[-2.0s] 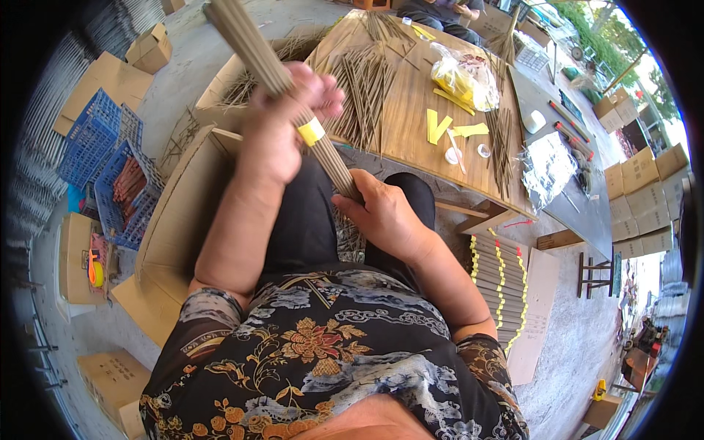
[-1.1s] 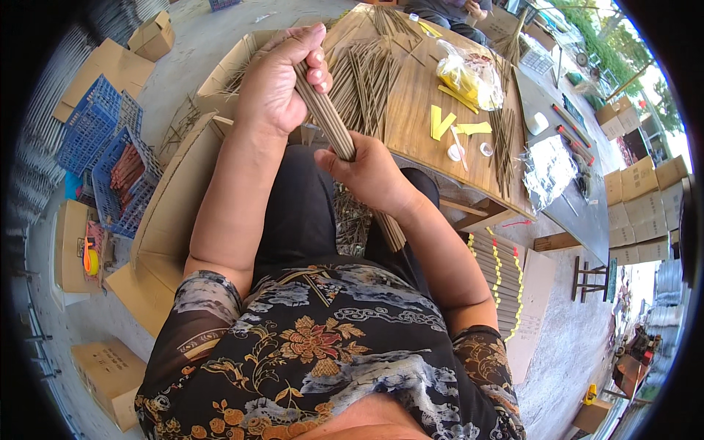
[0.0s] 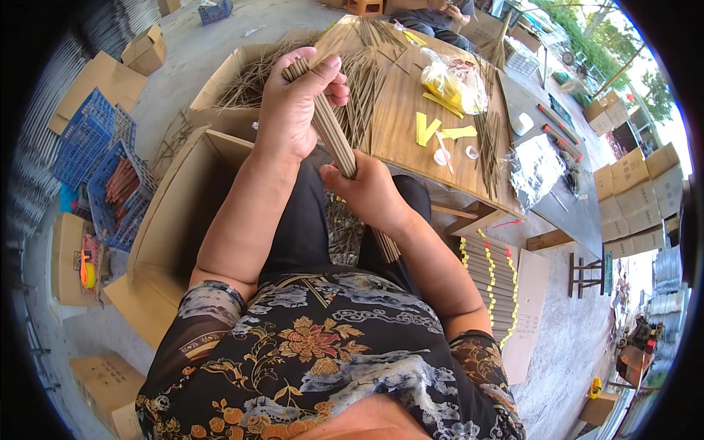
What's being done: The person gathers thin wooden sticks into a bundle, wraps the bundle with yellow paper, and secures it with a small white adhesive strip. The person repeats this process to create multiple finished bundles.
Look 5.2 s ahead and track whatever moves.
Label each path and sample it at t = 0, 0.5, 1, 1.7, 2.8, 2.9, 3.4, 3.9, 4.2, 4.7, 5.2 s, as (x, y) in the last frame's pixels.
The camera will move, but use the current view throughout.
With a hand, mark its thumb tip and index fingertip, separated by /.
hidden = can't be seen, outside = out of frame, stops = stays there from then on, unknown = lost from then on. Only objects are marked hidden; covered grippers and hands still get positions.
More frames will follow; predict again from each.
bundle of thin wooden sticks: (349, 168) (344, 178) (345, 156) (419, 78) (393, 119) (393, 127) (388, 126) (383, 109) (380, 108) (382, 125) (376, 109)
left hand: (325, 54)/(329, 56) (315, 46)/(328, 55) (337, 35)/(349, 40) (465, 42)/(454, 29) (418, 31)/(420, 37) (419, 38)/(422, 43) outside/(393, 22) (409, 59)/(406, 60) (400, 42)/(399, 48) (396, 37)/(401, 45) (404, 92)/(383, 71)
right hand: (322, 171)/(332, 178) (319, 181)/(331, 188) (318, 168)/(334, 159) (394, 84)/(396, 80) (365, 107)/(370, 111) (364, 108)/(367, 116) (365, 106)/(366, 109) (362, 115)/(369, 102) (364, 115)/(370, 109) (357, 119)/(359, 116) (359, 112)/(363, 102)

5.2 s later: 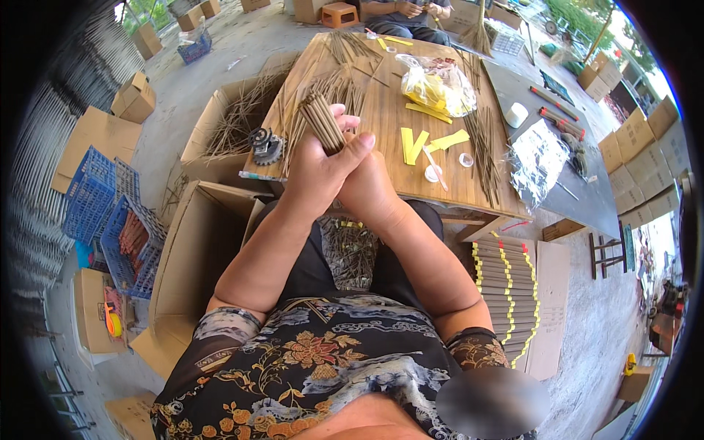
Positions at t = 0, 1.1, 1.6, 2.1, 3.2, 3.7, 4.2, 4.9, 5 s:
bundle of thin wooden sticks: (341, 154) (334, 159) (309, 264) (305, 266) (294, 235) (288, 228) (287, 231) (287, 237) (287, 237)
yellow paper strip: (419, 145) (419, 145) (419, 145) (419, 145) (419, 145) (398, 149) (387, 166) (389, 158) (389, 158)
small stack of yellow paper strips: (407, 144) (407, 144) (407, 144) (407, 144) (407, 144) (386, 144) (382, 165) stops
left hand: (363, 133)/(342, 108) (361, 156)/(355, 133) (369, 235)/(371, 231) (338, 205)/(348, 230) (309, 190)/(321, 211) stops
right hand: (324, 161)/(328, 147) (360, 165)/(385, 117) (364, 195)/(371, 199) (350, 200)/(346, 199) (370, 156)/(383, 147) (381, 181)/(391, 159) (392, 189)/(391, 184) (397, 157)/(398, 152) (400, 151)/(400, 146)

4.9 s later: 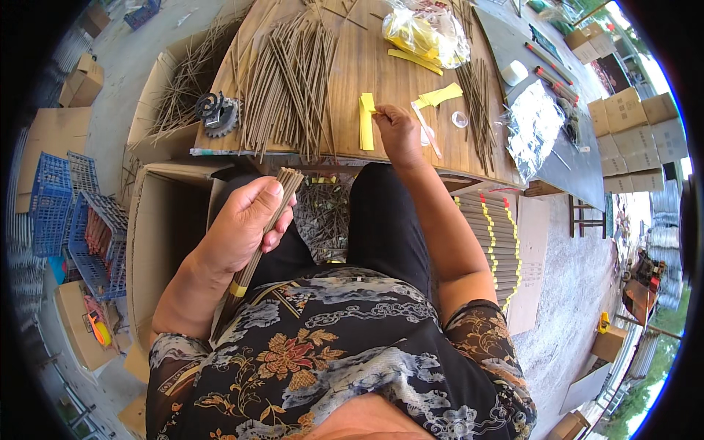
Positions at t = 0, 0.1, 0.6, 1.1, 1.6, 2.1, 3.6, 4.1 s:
bundle of thin wooden sticks: (256, 249) (256, 249) (258, 256) (259, 249) (257, 268) (266, 306) (316, 347) (322, 331)
yellow paper strip: (368, 114) (368, 115) (367, 111) (363, 110) (348, 198) (340, 294) (376, 333) (364, 293)
left hand: (276, 182)/(291, 204) (277, 183)/(292, 205) (279, 188)/(294, 210) (281, 184)/(296, 206) (285, 196)/(299, 216) (297, 260)/(312, 253) (333, 303)/(348, 311) (335, 285)/(347, 291)
right hand: (379, 114)/(380, 108) (383, 107)/(384, 101) (377, 104)/(374, 96) (378, 99)/(375, 92) (379, 153)/(368, 150) (326, 275)/(326, 271) (353, 312)/(373, 303) (359, 287)/(385, 280)

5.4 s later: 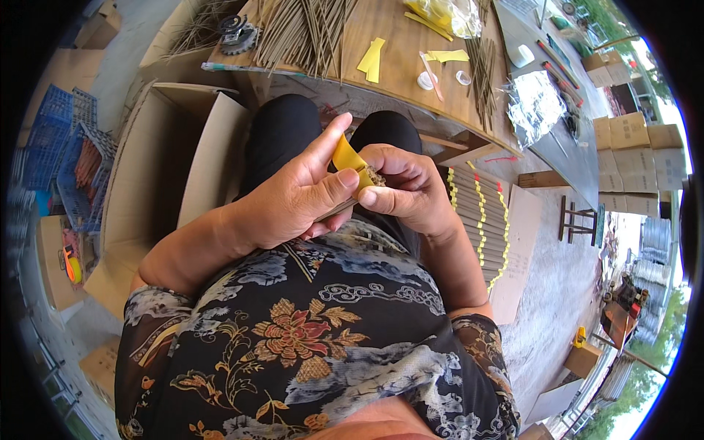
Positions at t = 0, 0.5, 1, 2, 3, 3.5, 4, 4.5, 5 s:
bundle of thin wooden sticks: (313, 218) (314, 222) (313, 220) (293, 192) (307, 217) (323, 232) (335, 233) (372, 171) (318, 96)
yellow paper strip: (350, 161) (353, 159) (369, 196) (346, 162) (336, 190) (354, 216) (369, 208) (399, 154) (346, 82)
left hand: (358, 173)/(347, 129) (364, 177)/(365, 140) (343, 160)/(362, 146) (335, 135)/(347, 120) (319, 169)/(351, 168) (341, 177)/(378, 196) (369, 202)/(370, 200) (400, 146)/(389, 169) (352, 78)/(349, 81)
right hand: (363, 196)/(351, 178) (369, 193)/(358, 182) (378, 200)/(358, 184) (397, 233)/(402, 145) (345, 212)/(365, 192) (368, 249)/(351, 167) (361, 245)/(395, 188) (383, 192)/(414, 142) (426, 85)/(435, 101)

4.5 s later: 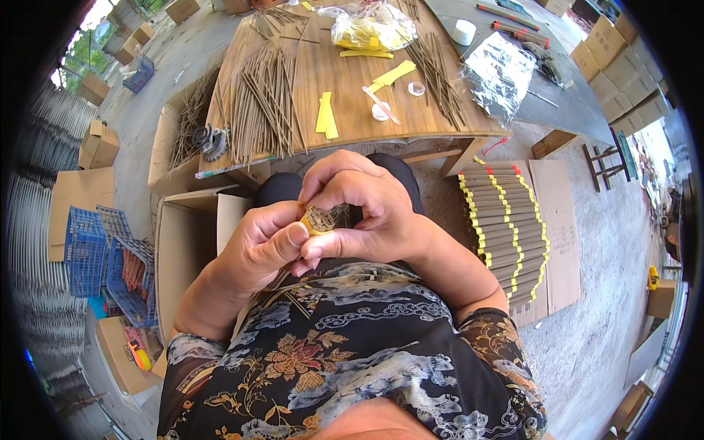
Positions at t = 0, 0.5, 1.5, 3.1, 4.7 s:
bundle of thin wooden sticks: (295, 251) (259, 196) (259, 202) (213, 217) (213, 221)
yellow paper strip: (313, 227) (276, 173) (275, 178) (201, 141) (192, 147)
white plastic glue spatula: (381, 106) (377, 103) (390, 110) (258, 135) (248, 147)
left hand: (298, 227)/(320, 238) (274, 172)/(283, 167) (275, 177)/(281, 172) (182, 141)/(211, 133) (172, 148)/(209, 139)
right hand: (313, 261)/(323, 211) (384, 115)/(401, 124) (403, 109)/(405, 112) (300, 134)/(293, 139) (295, 152)/(283, 149)

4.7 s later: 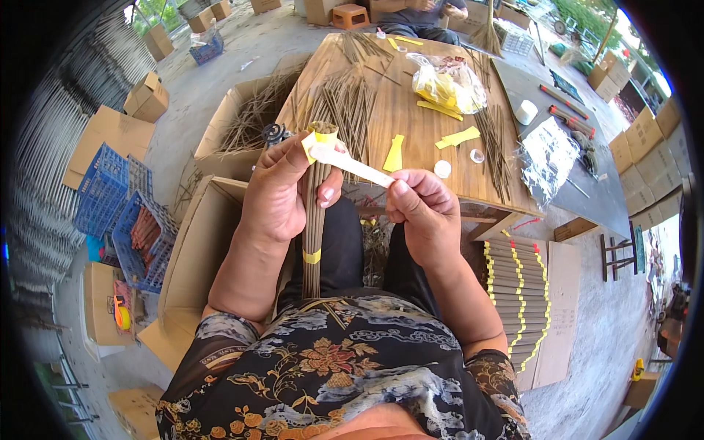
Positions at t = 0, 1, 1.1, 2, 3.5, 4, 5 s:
bundle of thin wooden sticks: (313, 220) (320, 210) (319, 209) (322, 208) (340, 225) (349, 246) (345, 256)
yellow paper strip: (317, 145) (326, 139) (327, 139) (334, 141) (367, 186) (370, 204) (383, 207)
white plastic glue spatula: (355, 166) (366, 166) (368, 167) (367, 171) (448, 165) stops
left hand: (298, 137)/(335, 145) (299, 133)/(341, 142) (300, 132)/(341, 142) (306, 129)/(345, 144) (365, 190)/(371, 190) (359, 197)/(386, 201) (371, 201)/(386, 214)
right hand: (401, 187)/(389, 180) (410, 191)/(404, 183) (411, 190)/(404, 181) (416, 191)/(406, 182) (369, 198)/(363, 184) (376, 216)/(372, 200) (385, 217)/(383, 191)

